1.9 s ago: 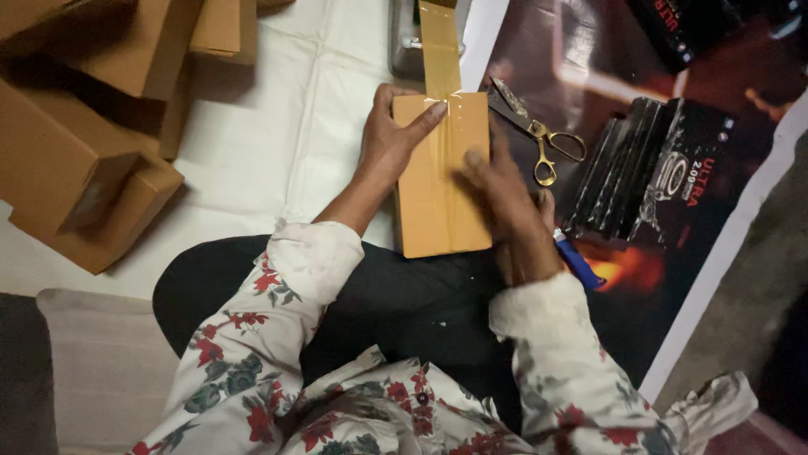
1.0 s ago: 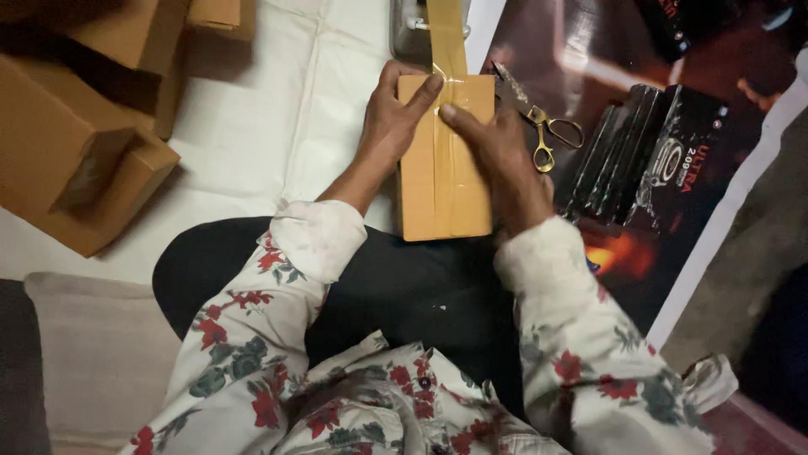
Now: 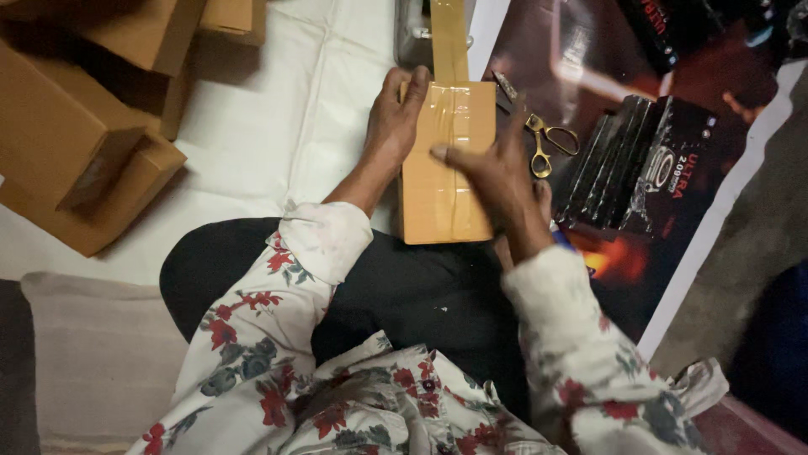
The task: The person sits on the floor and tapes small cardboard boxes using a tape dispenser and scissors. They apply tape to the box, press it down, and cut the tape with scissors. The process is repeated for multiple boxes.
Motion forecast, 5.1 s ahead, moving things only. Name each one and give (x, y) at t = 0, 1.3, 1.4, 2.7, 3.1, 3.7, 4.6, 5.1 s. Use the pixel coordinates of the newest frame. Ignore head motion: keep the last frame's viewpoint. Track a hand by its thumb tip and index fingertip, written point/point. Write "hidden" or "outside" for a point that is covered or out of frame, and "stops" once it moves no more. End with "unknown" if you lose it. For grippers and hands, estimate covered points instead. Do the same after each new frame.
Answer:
small cardboard box: (448, 162) (443, 158) (445, 158) (441, 150) (442, 156) (442, 146) (439, 166) (440, 165)
left hand: (424, 72)/(420, 88) (458, 106)/(426, 78) (456, 104)/(426, 77) (448, 91)/(420, 84) (439, 87)/(421, 81) (430, 81)/(409, 78) (440, 108)/(415, 96) (442, 106)/(419, 92)
right hand: (439, 153)/(527, 98) (480, 57)/(464, 66) (482, 53)/(454, 64) (444, 185)/(501, 146) (458, 201)/(444, 188) (447, 221)/(458, 177) (444, 209)/(441, 180) (446, 177)/(446, 154)

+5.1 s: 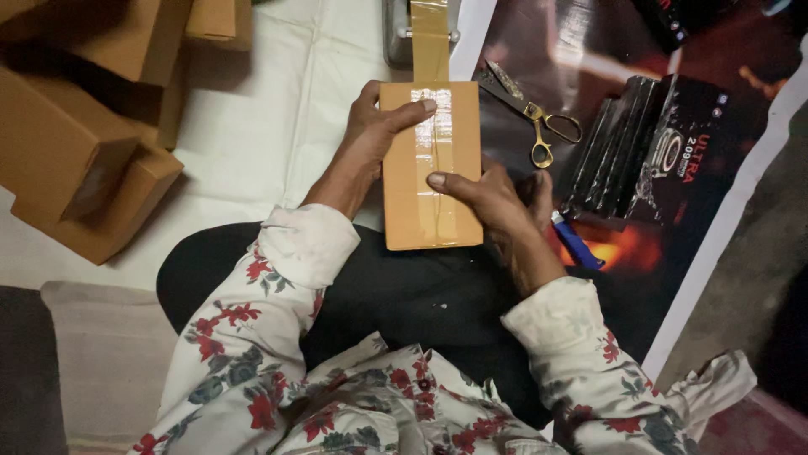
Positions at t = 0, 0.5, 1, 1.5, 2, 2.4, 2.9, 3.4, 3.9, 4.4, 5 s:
small cardboard box: (432, 166) (428, 167) (431, 169) (436, 178) (436, 174) (422, 158) (426, 163) (426, 142) (427, 133) (426, 127) (424, 122)
gray tape dispenser with brown tape: (419, 21) (419, 21) (419, 21) (425, 13) outside outside stops
left hand: (430, 104)/(408, 90) (450, 101)/(403, 97) (443, 86)/(400, 99) (348, 10)/(435, 68) outside/(441, 40) (410, 49)/(408, 72) (430, 112)/(421, 102) (433, 123)/(405, 85) (433, 128)/(404, 86) (435, 119)/(402, 76) (432, 119)/(399, 73)
right hand: (436, 178)/(439, 153) (431, 184)/(436, 155) (435, 172)/(435, 155) (441, 168)/(435, 153) (443, 170)/(444, 144) (429, 157)/(438, 125) (430, 159)/(434, 132) (434, 158)/(444, 119) (478, 84)/(471, 76) (424, 56)/(438, 77) (454, 63)/(442, 78)

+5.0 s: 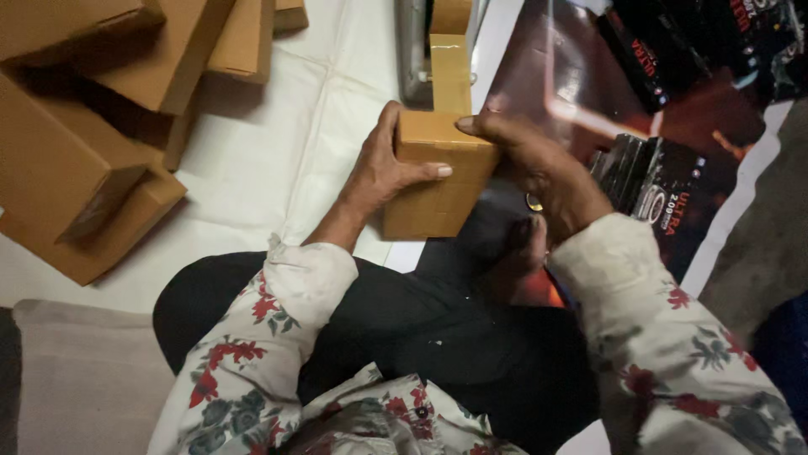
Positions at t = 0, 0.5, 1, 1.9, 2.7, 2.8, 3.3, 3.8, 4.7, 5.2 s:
small cardboard box: (438, 172) (442, 183) (450, 196) (453, 201) (460, 200) (461, 196) (439, 216) (447, 263) (444, 226) (445, 223)
gray tape dispenser with brown tape: (436, 38) (436, 38) (437, 23) (430, 51) (430, 51) (430, 51) (427, 47) (412, 99) stops
left hand: (447, 171)/(417, 126) (442, 175)/(419, 134) (360, 76)/(452, 109) (436, 235)/(432, 177) (439, 238)/(439, 177) (435, 239)/(438, 176) (359, 73)/(434, 127) (402, 147)/(389, 167) (428, 175)/(407, 160) (413, 162)/(404, 157)
right hand: (470, 120)/(456, 130) (462, 186)/(459, 140) (454, 207)/(472, 143) (520, 235)/(489, 171) (502, 180)/(450, 210) (480, 177)/(435, 203) (467, 170)/(442, 181) (486, 242)/(457, 213) (476, 197)/(467, 175) (478, 199)/(468, 174)

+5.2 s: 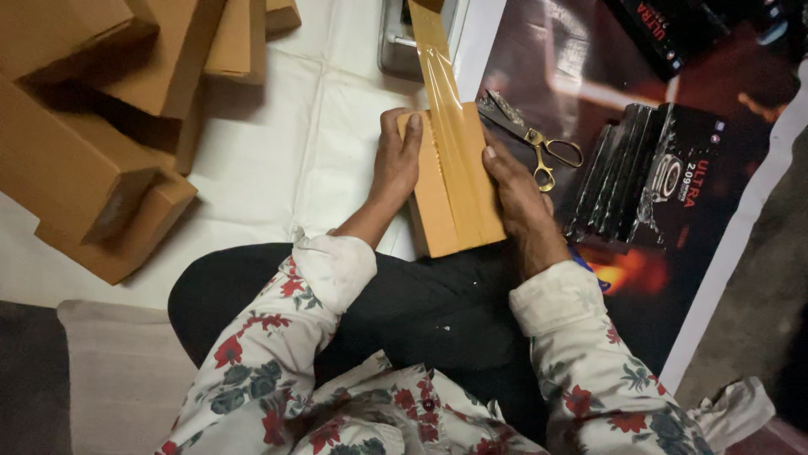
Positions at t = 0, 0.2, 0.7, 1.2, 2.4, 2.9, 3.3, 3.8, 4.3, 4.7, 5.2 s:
small cardboard box: (451, 179) (452, 176) (452, 174) (454, 173) (454, 172) (458, 172) (454, 172) (457, 174) (455, 163) (453, 174) (450, 163)
left hand: (416, 116)/(408, 112) (415, 117)/(410, 110) (410, 118)/(409, 113) (413, 119)/(409, 110) (412, 117)/(412, 109) (412, 112)/(413, 107) (408, 109)/(410, 109) (413, 107)/(413, 104) (402, 99)/(403, 99) (405, 102)/(411, 105) (397, 96)/(401, 95)
right hand: (484, 151)/(474, 126) (484, 151)/(476, 126) (484, 149)/(478, 124) (486, 149)/(479, 124) (487, 148)/(482, 122) (479, 182)/(483, 131) (459, 234)/(494, 151) (439, 103)/(466, 62) (452, 230)/(501, 126) (426, 121)/(466, 75) (478, 195)/(490, 147)

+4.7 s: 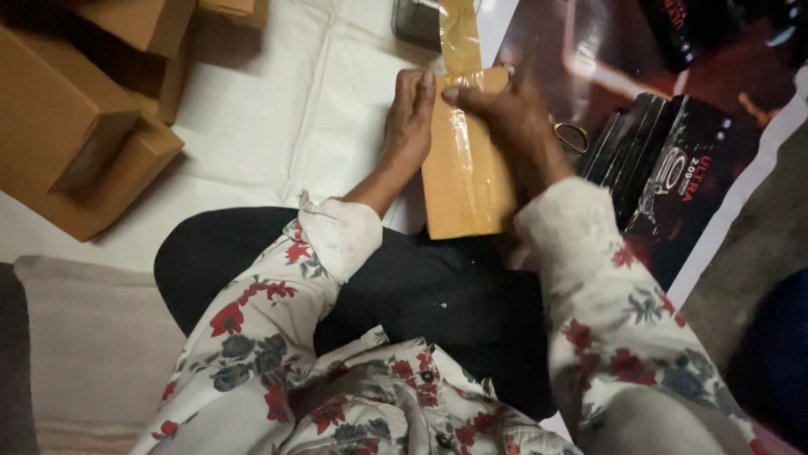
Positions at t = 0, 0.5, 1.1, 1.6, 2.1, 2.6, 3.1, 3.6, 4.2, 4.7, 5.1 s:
small cardboard box: (468, 154) (466, 142) (468, 144) (467, 143) (468, 154) (465, 152) (464, 149) (468, 144) (450, 155) (439, 144) (451, 135)
left hand: (425, 75)/(427, 80) (417, 68)/(418, 69) (413, 71)/(415, 77) (415, 71)/(410, 80) (430, 74)/(423, 79) (431, 76)/(426, 79) (428, 70)/(427, 73) (424, 61)/(422, 68) (422, 60)/(425, 71) (455, 91)/(420, 69) (468, 107)/(421, 67)
right hand: (451, 96)/(489, 52) (497, 176)/(508, 129) (489, 198)/(508, 171) (483, 174)/(505, 176) (475, 142)/(493, 156) (471, 71)/(471, 86) (446, 90)/(457, 76) (456, 211)/(509, 122) (458, 116)/(458, 96) (451, 117)/(466, 84) (484, 47)/(470, 73)

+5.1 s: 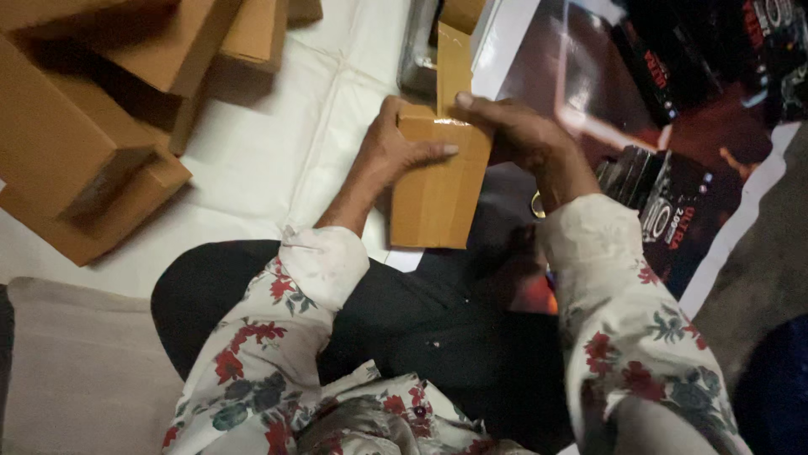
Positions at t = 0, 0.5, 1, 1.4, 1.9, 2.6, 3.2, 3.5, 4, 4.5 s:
small cardboard box: (438, 176) (436, 161) (444, 146) (447, 146) (448, 146) (450, 150) (451, 144) (453, 147) (448, 170) (446, 177)
gray tape dispenser with brown tape: (441, 38) (441, 38) (441, 38) (441, 38) (441, 38) (441, 38) (441, 38) (441, 38) (448, 34) outside
left hand: (454, 152)/(413, 113) (461, 144)/(419, 98) (466, 151)/(421, 92) (465, 157)/(422, 91) (467, 156)/(422, 92) (468, 158)/(422, 90) (466, 152)/(420, 91) (458, 154)/(420, 93) (353, 63)/(431, 114) outside/(440, 46)
right hand: (470, 100)/(457, 120) (449, 98)/(446, 111) (452, 98)/(461, 111) (456, 83)/(460, 117) (485, 119)/(474, 113) (446, 95)/(471, 107) (487, 112)/(480, 116) (464, 164)/(486, 100) (463, 162)/(476, 121) (458, 178)/(479, 139)

